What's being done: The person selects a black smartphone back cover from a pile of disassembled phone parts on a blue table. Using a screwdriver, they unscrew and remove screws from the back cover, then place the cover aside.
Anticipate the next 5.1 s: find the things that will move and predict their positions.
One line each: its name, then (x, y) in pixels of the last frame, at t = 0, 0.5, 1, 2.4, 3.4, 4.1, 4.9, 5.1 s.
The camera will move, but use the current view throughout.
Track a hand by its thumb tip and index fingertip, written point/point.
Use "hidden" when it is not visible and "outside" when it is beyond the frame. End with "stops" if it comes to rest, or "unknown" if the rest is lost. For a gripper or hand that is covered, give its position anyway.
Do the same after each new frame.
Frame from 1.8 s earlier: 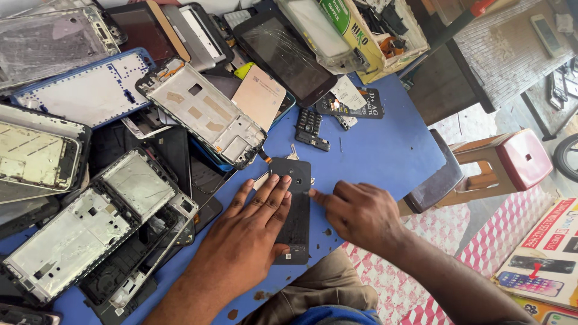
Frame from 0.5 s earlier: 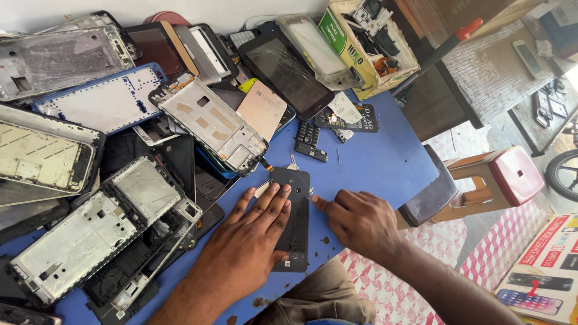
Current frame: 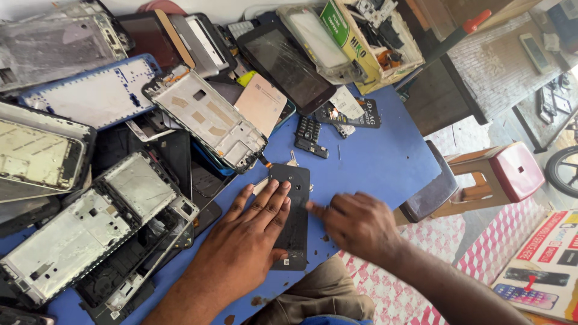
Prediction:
black-handled screwdriver: hidden (333, 234) (333, 242) (337, 253) (339, 254) (338, 255) (339, 254) (340, 242)
right hand: (322, 219)/(309, 208) (316, 234)/(305, 226) (319, 246)/(302, 232) (324, 253)/(306, 244) (326, 259)/(304, 248) (327, 265)/(305, 250) (328, 261)/(306, 252) (325, 251)/(309, 243)

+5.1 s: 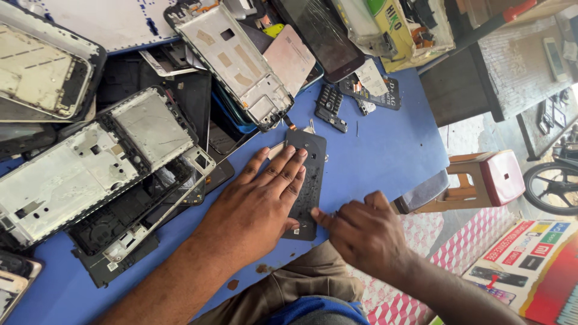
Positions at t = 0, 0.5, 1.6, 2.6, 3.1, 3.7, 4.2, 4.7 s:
black-handled screwdriver: (347, 219) (349, 216) (354, 198) (358, 178) (356, 182) (355, 182) (355, 184) (354, 190)
left hand: (297, 222)/(299, 167) (295, 225)/(299, 169) (289, 231)/(300, 174) (296, 216)/(299, 168) stops
right hand: (330, 227)/(315, 216) (330, 231)/(318, 215) (347, 210)/(320, 196) (348, 196)/(328, 179) (344, 206)/(324, 184) (346, 206)/(326, 183) (344, 207)/(325, 184) (336, 207)/(322, 187)

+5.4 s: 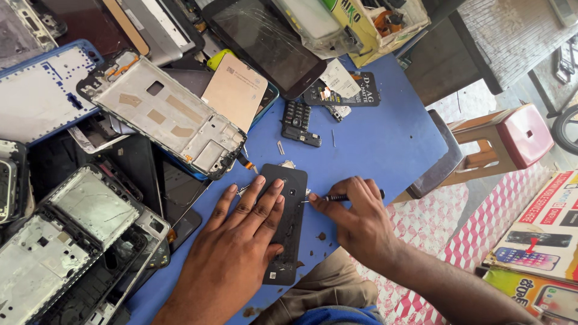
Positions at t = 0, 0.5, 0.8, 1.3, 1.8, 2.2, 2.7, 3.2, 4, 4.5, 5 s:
black-handled screwdriver: (344, 198) (342, 200) (342, 201) (343, 204) (343, 211) (343, 215) (342, 216) (342, 216) (342, 221) (346, 208) (345, 208)
right hand: (341, 222)/(311, 204) (337, 222)/(310, 205) (338, 215)/(310, 202) (340, 227)/(308, 207) (337, 221)/(307, 214) (335, 221)/(308, 212) (336, 230)/(306, 219) (340, 238)/(309, 220) (334, 233)/(306, 223) (329, 225)/(311, 212) (326, 222)/(307, 210)

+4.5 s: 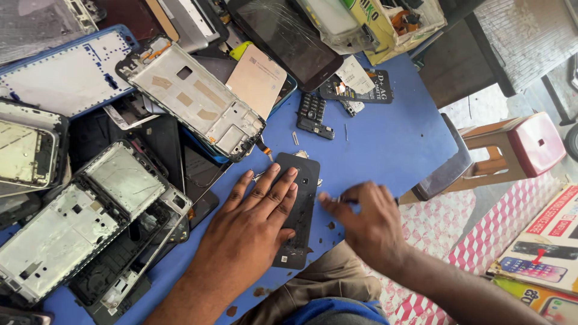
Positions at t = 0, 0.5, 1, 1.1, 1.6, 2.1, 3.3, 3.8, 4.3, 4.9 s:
black-handled screwdriver: (355, 200) (354, 201) (351, 203) (354, 199) (354, 201) (353, 203) (348, 210) (346, 218) (348, 217) (358, 206)
right hand: (337, 216)/(320, 203) (335, 214)/(317, 201) (340, 212)/(315, 198) (337, 209)/(317, 198) (347, 217)/(317, 199) (341, 219)/(317, 202) (338, 214)/(314, 204) (335, 224)/(309, 211) (333, 222)/(312, 211) (343, 211)/(323, 200)

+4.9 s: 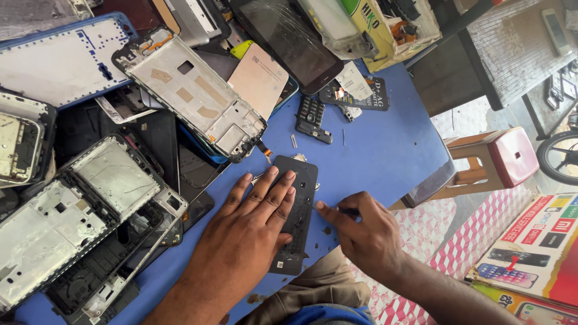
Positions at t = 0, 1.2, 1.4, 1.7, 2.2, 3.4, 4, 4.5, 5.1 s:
black-handled screwdriver: (352, 211) (340, 227) (339, 228) (355, 205) (341, 177) (328, 163) (375, 135) (388, 154) (368, 214)
small rectangular silver metal-backed screen: hidden hidden hidden hidden (278, 182) (305, 172) (341, 139) (356, 152) (356, 152)
left hand: (290, 239)/(287, 188) (289, 242)/(289, 192) (290, 241)/(290, 191) (290, 241)/(290, 190) (288, 281)/(300, 220) (268, 281)/(281, 243) (260, 249)/(274, 233) (278, 231)/(267, 225) (265, 263)/(250, 188)
right hand: (337, 216)/(318, 205) (327, 234)/(304, 224) (326, 230)/(302, 223) (329, 214)/(329, 187) (315, 204)/(296, 151) (303, 184)/(282, 146) (349, 147)/(355, 129) (376, 148)/(374, 140) (353, 204)/(347, 186)

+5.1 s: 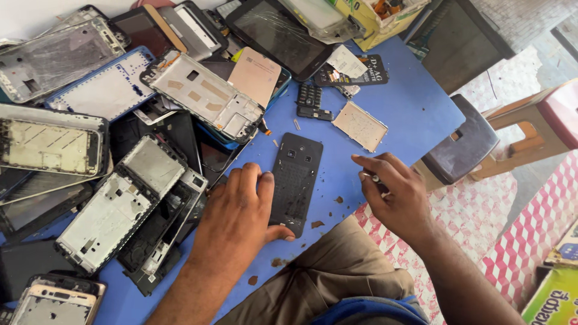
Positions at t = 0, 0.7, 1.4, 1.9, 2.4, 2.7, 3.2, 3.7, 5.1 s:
black smartphone back cover: (294, 185) (310, 184) (331, 174) (385, 192) (376, 199) (383, 199) (366, 205) (374, 220) (383, 218)
black-handled screwdriver: (378, 181) (347, 149) (365, 124) (391, 166) (412, 202) (424, 221) (413, 228) (430, 213) (443, 212)
left hand: (288, 238)/(266, 172) (299, 230)/(286, 173) (326, 204)/(312, 178) (378, 196)/(383, 187) (374, 206)/(365, 209) (381, 205)/(372, 200) (365, 206)/(354, 218) (370, 221)/(364, 220) (377, 214)/(372, 209)
right hand: (363, 175)/(354, 158) (324, 179)/(318, 131) (340, 143)/(349, 123) (457, 207)/(454, 171) (414, 222)/(410, 207) (412, 224)/(406, 209) (402, 229)/(399, 218) (411, 210)/(405, 200) (421, 218)/(420, 208)

